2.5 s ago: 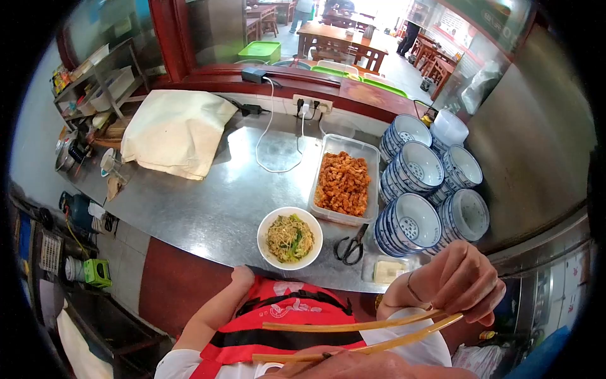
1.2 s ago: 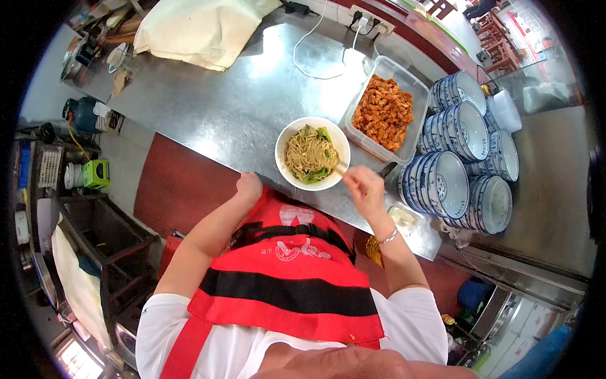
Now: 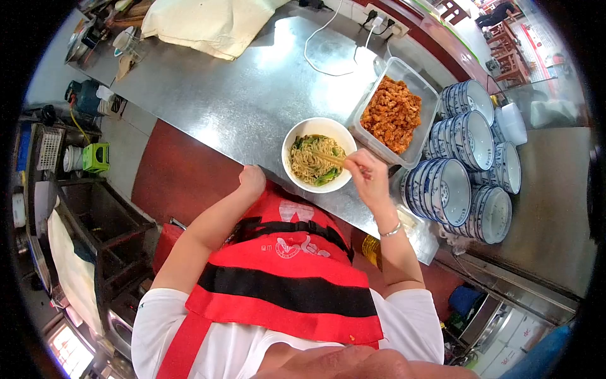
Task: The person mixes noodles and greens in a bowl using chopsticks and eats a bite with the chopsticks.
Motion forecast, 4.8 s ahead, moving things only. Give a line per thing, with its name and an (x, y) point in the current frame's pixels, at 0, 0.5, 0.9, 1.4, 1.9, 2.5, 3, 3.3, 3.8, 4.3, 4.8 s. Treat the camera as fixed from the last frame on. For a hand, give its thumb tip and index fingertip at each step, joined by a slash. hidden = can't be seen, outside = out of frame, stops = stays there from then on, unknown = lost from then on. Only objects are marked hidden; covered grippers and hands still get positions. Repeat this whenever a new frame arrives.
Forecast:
pair of wooden chopsticks: (336, 160) (333, 159) (321, 154) (324, 158) (319, 157) (326, 155) (328, 155) (343, 153) (356, 155) stops
right hand: (346, 164)/(349, 163) (340, 156)/(343, 156) (324, 152)/(327, 152) (327, 155)/(329, 156) (323, 153)/(325, 154) (332, 150)/(333, 154) (332, 150)/(332, 153) (362, 149)/(357, 153) (374, 149)/(368, 156) (370, 149)/(367, 154) (361, 152)/(362, 155)

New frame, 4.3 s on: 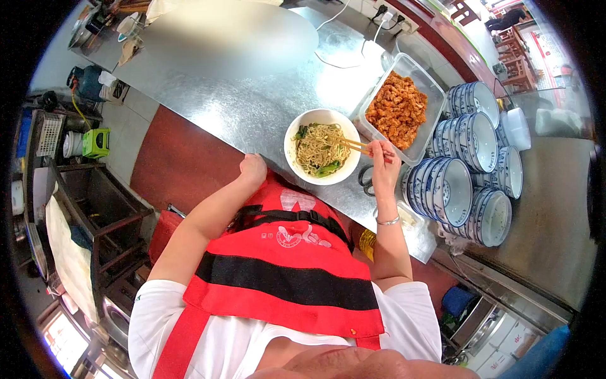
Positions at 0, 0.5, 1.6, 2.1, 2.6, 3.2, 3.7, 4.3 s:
pair of wooden chopsticks: (361, 148) (357, 148) (381, 225) (379, 171) (366, 164) (368, 162) (372, 161) (331, 158)
right hand: (375, 143)/(372, 148) (366, 146)/(367, 149) (427, 152)/(415, 174) (435, 154)/(419, 166) (383, 157)/(377, 164) (393, 155)/(383, 162) (403, 156)/(392, 162) (339, 159)/(342, 160)

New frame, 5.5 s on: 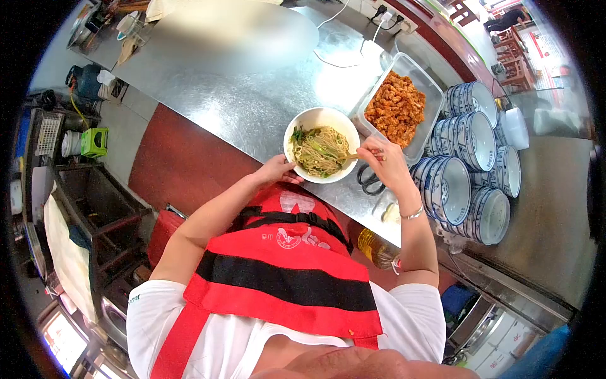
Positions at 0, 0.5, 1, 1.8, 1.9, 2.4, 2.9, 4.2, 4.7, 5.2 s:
pair of wooden chopsticks: (352, 156) (330, 141) (362, 159) (356, 155) (360, 154) (333, 151) (321, 163) (325, 135) (332, 137) (337, 154)
left hand: (295, 162)/(301, 162) (295, 163)/(301, 162) (295, 161)/(300, 160) (295, 163)/(299, 162) (295, 163)/(300, 162) (294, 168)/(297, 164) (290, 171)/(295, 164) (256, 168)/(258, 164) (272, 162)/(275, 157) (289, 161)/(292, 163)
right hand: (361, 152)/(365, 152) (331, 142)/(335, 142) (377, 158)/(373, 160) (378, 151)/(372, 156) (372, 152)/(372, 155) (342, 149)/(343, 148) (327, 164)/(329, 163) (331, 133)/(334, 132) (335, 141)/(338, 138) (341, 156)/(344, 153)

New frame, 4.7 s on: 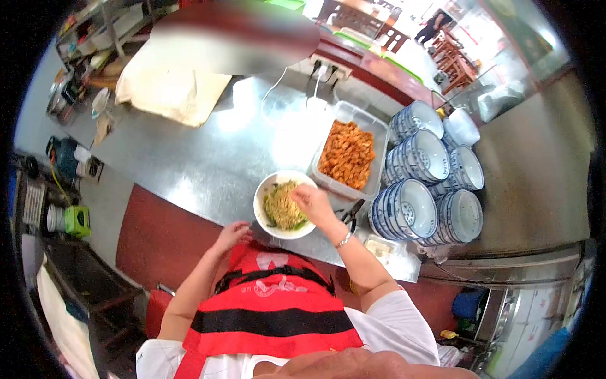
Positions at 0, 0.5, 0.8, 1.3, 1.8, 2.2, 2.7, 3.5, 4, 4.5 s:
pair of wooden chopsticks: (291, 195) (297, 208) (335, 203) (323, 210) (326, 198) (308, 211) (303, 197) (304, 193) (311, 187) (316, 206)
left hand: (247, 228)/(249, 223) (262, 225)/(264, 226) (264, 222)/(268, 225) (262, 223)/(265, 222) (262, 223)/(265, 223) (262, 223)/(264, 224) (234, 233)/(238, 233) (203, 279)/(204, 282) stops
right hand: (294, 198)/(296, 195) (301, 209)/(303, 206) (349, 194)/(343, 198) (345, 206)/(336, 210) (338, 193)/(337, 198) (321, 203)/(319, 208) (311, 194)/(314, 193) (313, 192)/(314, 191) (320, 187)/(321, 185) (329, 197)/(325, 204)

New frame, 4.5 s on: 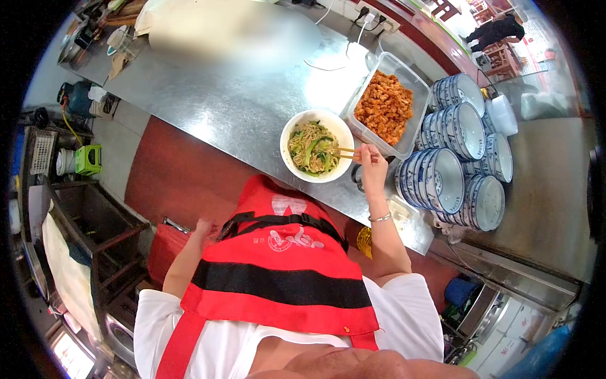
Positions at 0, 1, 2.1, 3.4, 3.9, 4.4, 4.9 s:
pair of wooden chopsticks: (348, 153) (329, 176) (324, 148) (315, 148) (316, 155) stops
right hand: (365, 146)/(359, 153) (343, 171)/(344, 171) (328, 156)/(330, 153) (319, 152)/(322, 150) (321, 156)/(325, 156) (323, 155)/(323, 152) (320, 156)/(320, 154)

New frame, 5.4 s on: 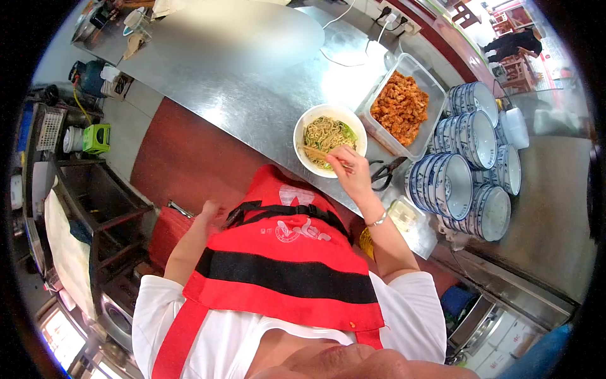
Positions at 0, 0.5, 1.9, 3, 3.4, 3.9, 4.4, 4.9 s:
pair of wooden chopsticks: (324, 155) (335, 141) (358, 156) (364, 156) (360, 150) (370, 152) (365, 169) (365, 169)
right hand: (331, 157)/(332, 156) (344, 143)/(343, 143) (383, 159)/(370, 159) (384, 150)/(374, 156) (375, 147)/(370, 150) (388, 145)/(382, 150) (353, 170)/(349, 169) (335, 172)/(333, 168)

